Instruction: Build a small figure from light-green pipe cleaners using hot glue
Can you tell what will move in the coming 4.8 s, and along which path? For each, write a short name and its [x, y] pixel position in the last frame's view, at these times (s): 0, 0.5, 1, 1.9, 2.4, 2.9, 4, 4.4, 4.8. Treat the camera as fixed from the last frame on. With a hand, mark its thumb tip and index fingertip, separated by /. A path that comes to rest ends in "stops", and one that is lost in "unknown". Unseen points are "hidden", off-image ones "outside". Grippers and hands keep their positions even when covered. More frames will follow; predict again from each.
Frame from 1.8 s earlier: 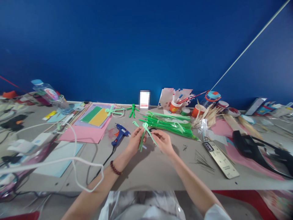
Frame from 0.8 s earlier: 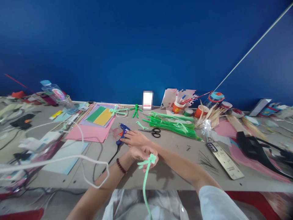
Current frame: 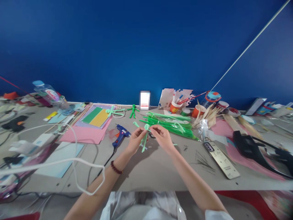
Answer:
light-green pipe cleaner figure: [146, 131] [150, 133] stops
right hand: [151, 129]/[150, 130] [153, 131]/[150, 132] [152, 135]/[150, 133] [153, 134]/[153, 135] [151, 135]/[152, 138] [151, 135]/[151, 140] [154, 134]/[151, 134] [154, 135]/[151, 136] [155, 135]/[151, 136]

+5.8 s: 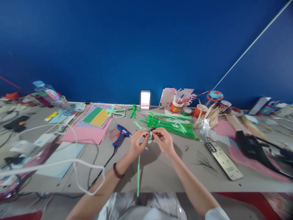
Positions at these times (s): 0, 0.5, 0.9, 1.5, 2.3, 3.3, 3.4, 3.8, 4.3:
right hand: [154, 134]/[152, 134] [154, 135]/[152, 136] [154, 135]/[153, 134] [155, 134]/[154, 134] [153, 137]/[155, 134] [156, 136]/[153, 136] [156, 136]/[153, 136] [153, 138]/[152, 139] [154, 138]/[153, 140]

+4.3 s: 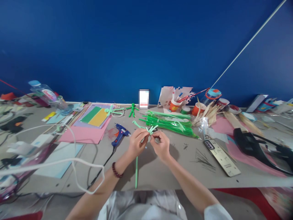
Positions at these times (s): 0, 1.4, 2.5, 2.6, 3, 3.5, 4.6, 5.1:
right hand: [153, 137]/[152, 139] [155, 132]/[153, 133] [154, 133]/[152, 134] [154, 133]/[152, 135] [154, 133]/[152, 137] [153, 133]/[151, 135] stops

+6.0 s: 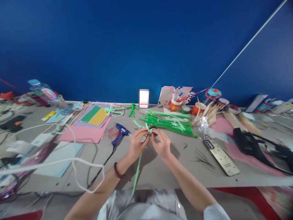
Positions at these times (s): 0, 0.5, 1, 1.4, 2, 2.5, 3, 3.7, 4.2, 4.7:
left hand: [148, 136]/[150, 135] [147, 135]/[149, 133] [146, 135]/[149, 133] [145, 133]/[148, 133] [149, 133]/[149, 132] [148, 132]/[147, 130] [146, 133]/[149, 131] [146, 130]/[148, 128] [149, 132]/[146, 131] [149, 133]/[150, 131]

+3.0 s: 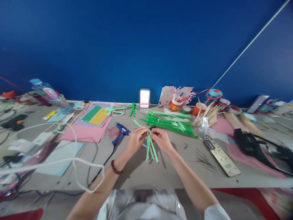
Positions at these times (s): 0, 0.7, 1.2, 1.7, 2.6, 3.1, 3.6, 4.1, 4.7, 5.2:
right hand: [150, 134]/[150, 135] [151, 132]/[151, 133] [151, 132]/[149, 131] [155, 133]/[149, 132] [157, 135]/[155, 134] [153, 135]/[152, 136] [155, 132]/[154, 134] [153, 132]/[154, 129] [153, 131]/[154, 133] [152, 131]/[152, 132]

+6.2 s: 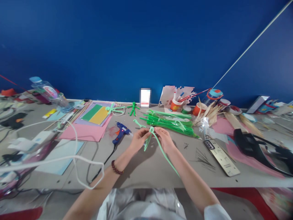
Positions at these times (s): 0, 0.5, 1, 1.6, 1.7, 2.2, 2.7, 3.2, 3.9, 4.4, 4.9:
left hand: [152, 133]/[152, 133] [152, 132]/[155, 137] [154, 136]/[152, 140] [152, 132]/[149, 138] [151, 131]/[149, 136] [150, 130]/[150, 134] [149, 130]/[150, 137] [149, 132]/[149, 130] [150, 132]/[150, 132] stops

